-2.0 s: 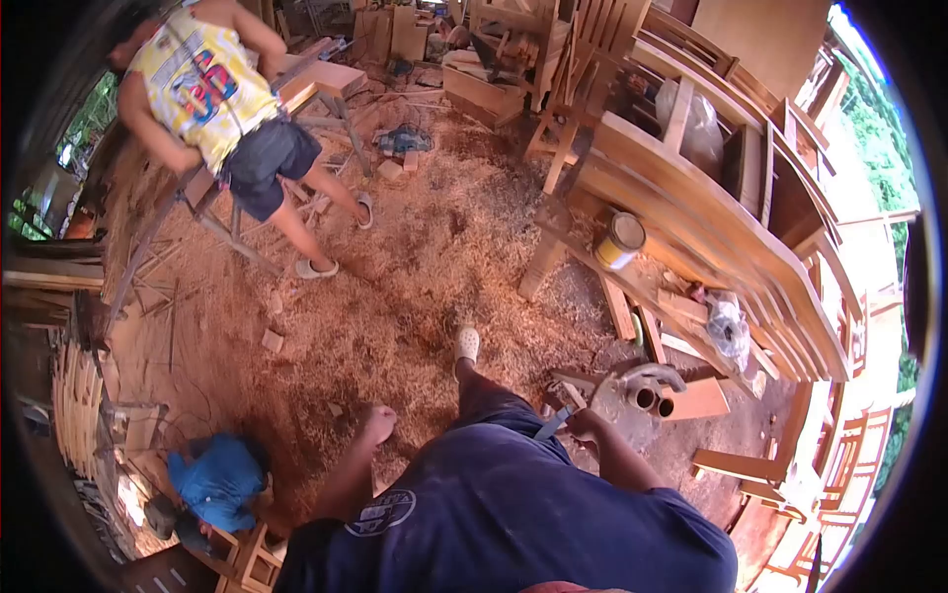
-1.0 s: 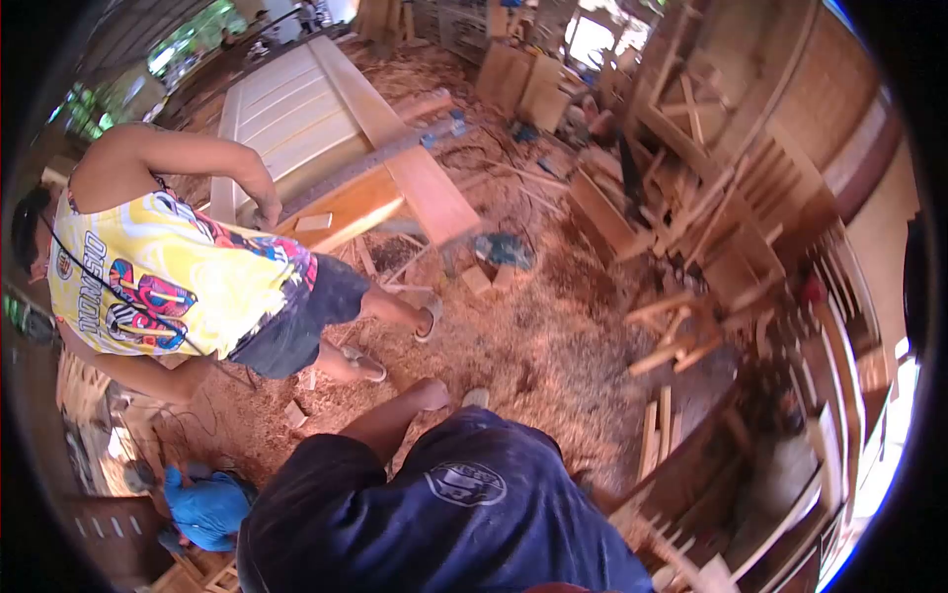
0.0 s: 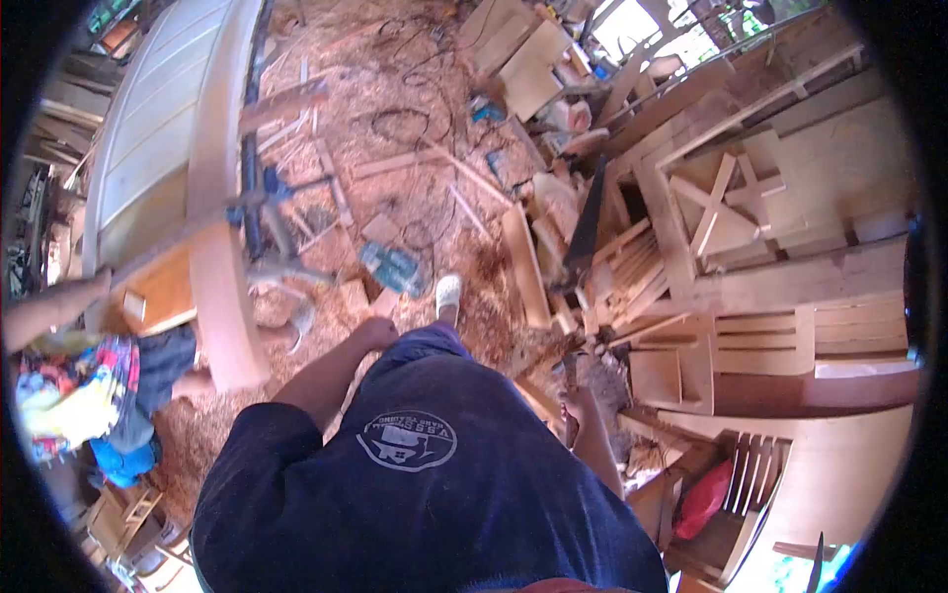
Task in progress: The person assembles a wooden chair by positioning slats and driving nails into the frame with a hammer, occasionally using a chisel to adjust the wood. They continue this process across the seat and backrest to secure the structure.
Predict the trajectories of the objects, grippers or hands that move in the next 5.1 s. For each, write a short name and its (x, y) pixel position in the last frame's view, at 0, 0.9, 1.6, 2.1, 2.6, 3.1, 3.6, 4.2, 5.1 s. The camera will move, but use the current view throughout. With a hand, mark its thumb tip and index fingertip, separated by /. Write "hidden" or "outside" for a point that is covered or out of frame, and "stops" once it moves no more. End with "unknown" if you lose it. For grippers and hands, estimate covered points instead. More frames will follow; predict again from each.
claw hammer with wooden handle: (569, 408) (550, 130) (487, 60) outside outside outside (380, 9) (465, 24) (391, 10)
chisel with yellow and black handle: hidden hidden hidden hidden hidden hidden (556, 29) (556, 29) outside
left hand: (400, 339)/(391, 339) outside outside outside outside outside outside (558, 10)/(563, 13) outside
right hand: (555, 394)/(558, 400) (548, 144)/(555, 148) (479, 59)/(484, 66) outside/(456, 5) outside outside (380, 3)/(375, 11) (460, 13)/(457, 23) outside/(379, 7)

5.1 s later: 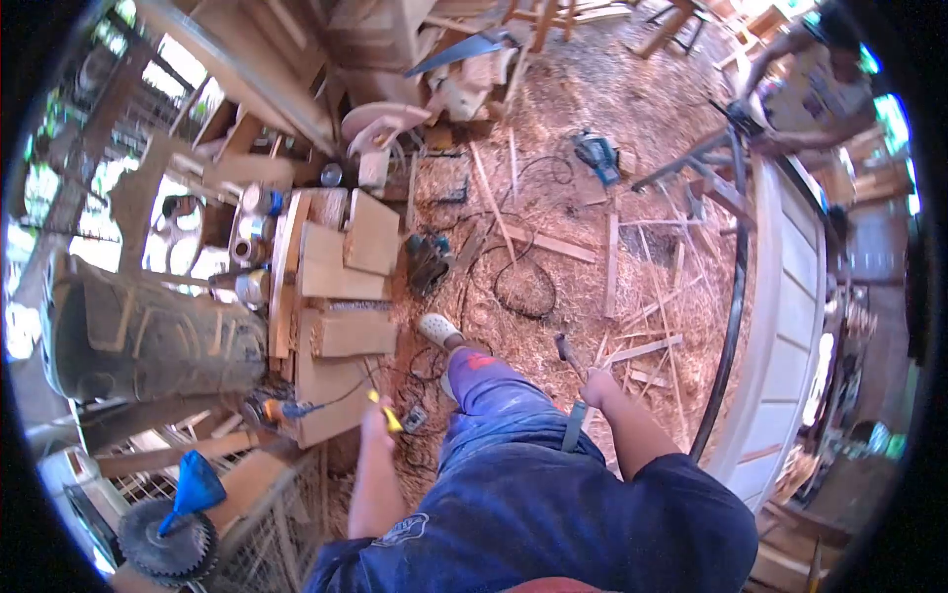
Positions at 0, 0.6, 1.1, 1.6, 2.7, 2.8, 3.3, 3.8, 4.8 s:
claw hammer with wooden handle: (575, 366) (619, 325) (653, 236) (644, 155) (700, 65) (700, 76) (736, 79) (762, 83) (769, 69)
chisel with yellow and black handle: (384, 408) (370, 341) (503, 130) (505, 55) (648, 16) (669, 23) (738, 43) (735, 32) (760, 42)
left hand: (385, 398)/(387, 400) (392, 319)/(389, 329) (531, 125)/(520, 134) (525, 41)/(513, 46) (661, 8)/(658, 10) (680, 16)/(677, 16) (744, 35)/(743, 35) (746, 29)/(745, 30) (769, 39)/(767, 40)
right hand: (579, 389)/(589, 381) (617, 345)/(621, 334) (652, 251)/(654, 260) (630, 150)/(633, 162) (696, 62)/(696, 68) (696, 72)/(697, 80) (724, 76)/(724, 85) (760, 80)/(761, 85) (766, 65)/(766, 66)

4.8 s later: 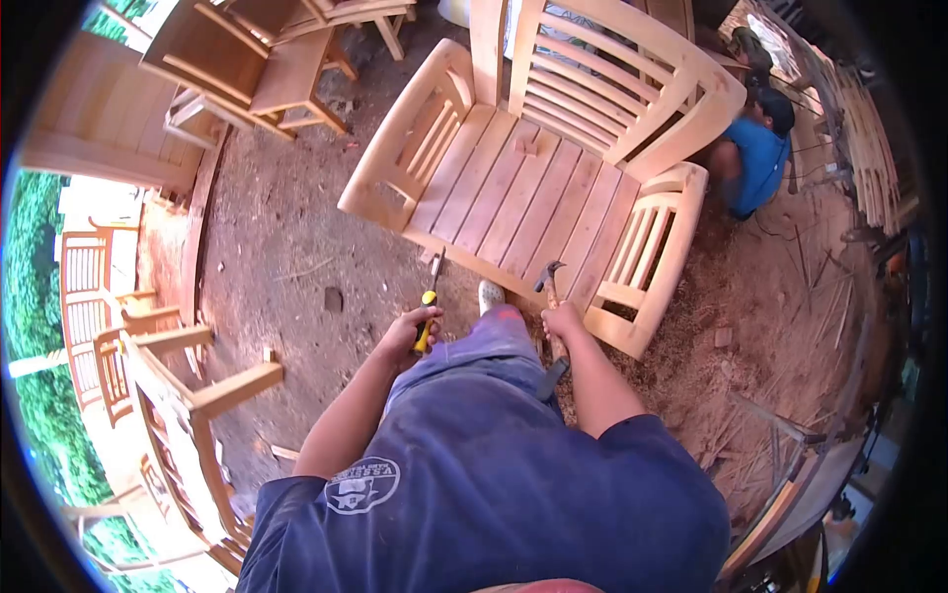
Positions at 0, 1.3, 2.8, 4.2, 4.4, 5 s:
claw hammer with wooden handle: (552, 296) (505, 182) (513, 119) (528, 117) (518, 119) (520, 127)
chisel with yellow and black handle: (430, 299) (475, 124) (485, 128) stops
left hand: (432, 308)/(440, 315) (480, 128)/(481, 134) (493, 133)/(491, 139) stops
right hand: (543, 314)/(547, 316) (506, 234)/(515, 238) (519, 144)/(528, 150) (524, 141)/(532, 144) (524, 137)/(529, 143) (529, 145)/(535, 146)

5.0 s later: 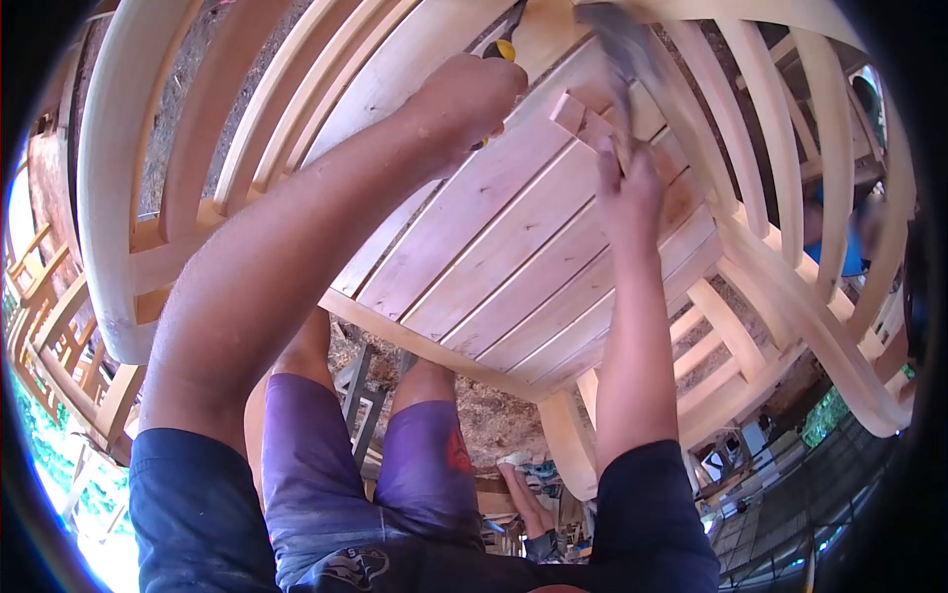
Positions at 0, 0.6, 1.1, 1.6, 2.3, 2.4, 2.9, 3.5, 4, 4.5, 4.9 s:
claw hammer with wooden handle: (624, 104) (625, 95) (636, 93) (621, 96) (640, 276) (633, 270) (647, 271) (647, 271) (613, 268) (695, 274) (718, 212)
chisel with yellow and black handle: (502, 52) (500, 49) (501, 50) (508, 49) (458, 126) (459, 123) (446, 130) stops
left hand: (525, 82)/(510, 103) (520, 86)/(506, 102) (519, 92)/(505, 106) (525, 83)/(509, 95) (434, 162)/(405, 138) (429, 173)/(418, 149) (512, 260)/(531, 241) (523, 217)/(537, 208) (624, 71)/(627, 61) (640, 72)/(639, 68) (635, 72)/(633, 66)
right hand: (608, 143)/(621, 147) (597, 132)/(614, 143) (601, 146)/(614, 162) (587, 144)/(597, 166) (585, 291)/(590, 304) (581, 284)/(589, 300) (497, 279)/(492, 278) (546, 238)/(536, 239) (577, 289)/(608, 281) (642, 295)/(634, 285) (660, 227)/(660, 229)

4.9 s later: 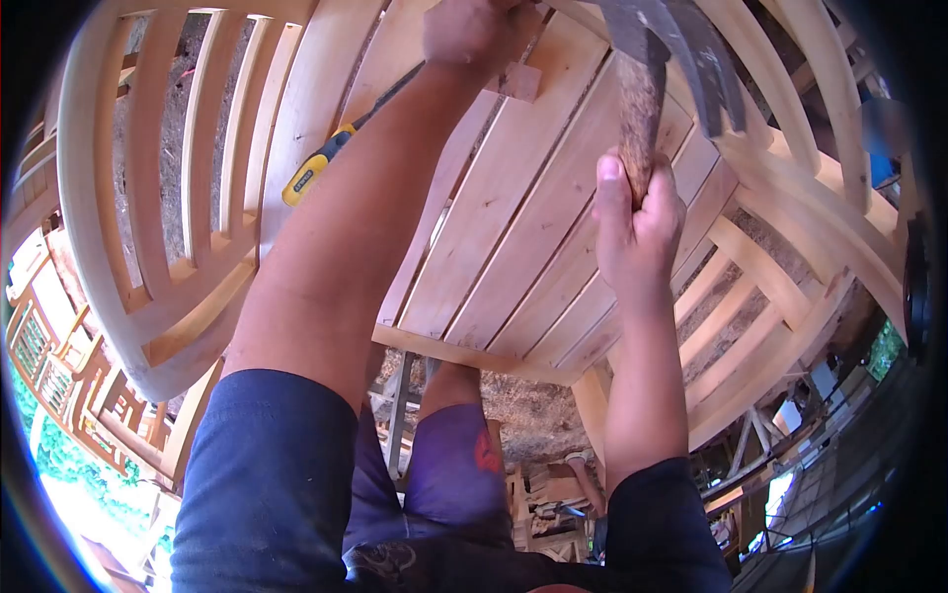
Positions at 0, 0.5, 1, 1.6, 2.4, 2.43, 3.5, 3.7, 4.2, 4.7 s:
claw hammer with wooden handle: (641, 111) (575, 71) (638, 108) (614, 62) (641, 58) (597, 63) (623, 186) (623, 193) (630, 190) (639, 185)
chisel with yellow and black handle: (342, 136) (342, 136) (342, 136) (342, 136) (342, 136) (342, 136) (342, 136) (342, 136) (462, 141) (486, 123)
small wooden block: (515, 80) (515, 80) (515, 80) hidden hidden hidden (532, 142) stops
left hand: (532, 1)/outside (531, 5)/(529, 3) (520, 8)/(519, 1) (514, 107)/(487, 63) (517, 106)/(485, 61) (516, 106)/(485, 61) (535, 150)/(504, 110) (412, 122)/(361, 94) (478, 146)/(444, 164) (501, 130)/(472, 127)
right hand: (603, 161)/(613, 164) (574, 121)/(593, 134) (609, 163)/(628, 169) (606, 115)/(626, 117) (615, 113)/(626, 118) (613, 109)/(626, 114) (600, 205)/(606, 216) (597, 206)/(606, 217) (600, 205)/(607, 219) (611, 202)/(620, 210)

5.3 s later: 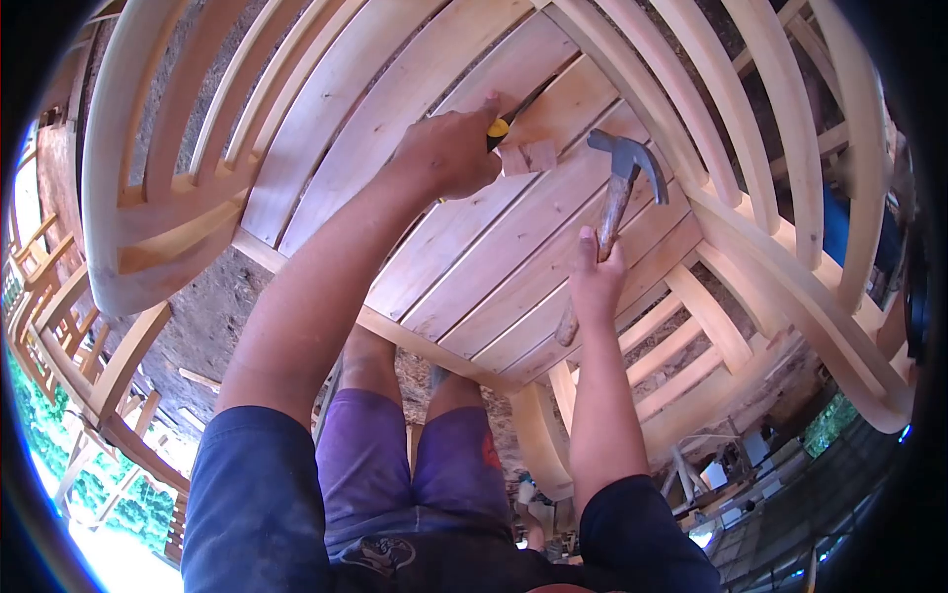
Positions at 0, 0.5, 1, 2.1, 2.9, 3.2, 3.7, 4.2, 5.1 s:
claw hammer with wooden handle: (613, 215) (650, 128) (614, 107) (595, 119) (602, 270) (613, 283) (622, 281) (622, 281) (677, 259)
chisel with yellow and black handle: (495, 130) (497, 129) (499, 128) (499, 128) (413, 139) (373, 89) stops
left hand: (482, 157)/(493, 101) (480, 159)/(492, 102) (480, 156)/(490, 101) (485, 159)/(495, 105) (409, 165)/(408, 124) (493, 191)/(477, 136) (582, 270)/(568, 248) (551, 188)/(563, 180) (613, 88)/(612, 82)
right hand: (586, 228)/(590, 243) (605, 164)/(619, 172) (595, 153)/(605, 158) (583, 146)/(598, 157) (557, 268)/(555, 284) (571, 271)/(587, 274) (545, 276)/(543, 273) (577, 236)/(605, 222) (622, 271)/(616, 276)

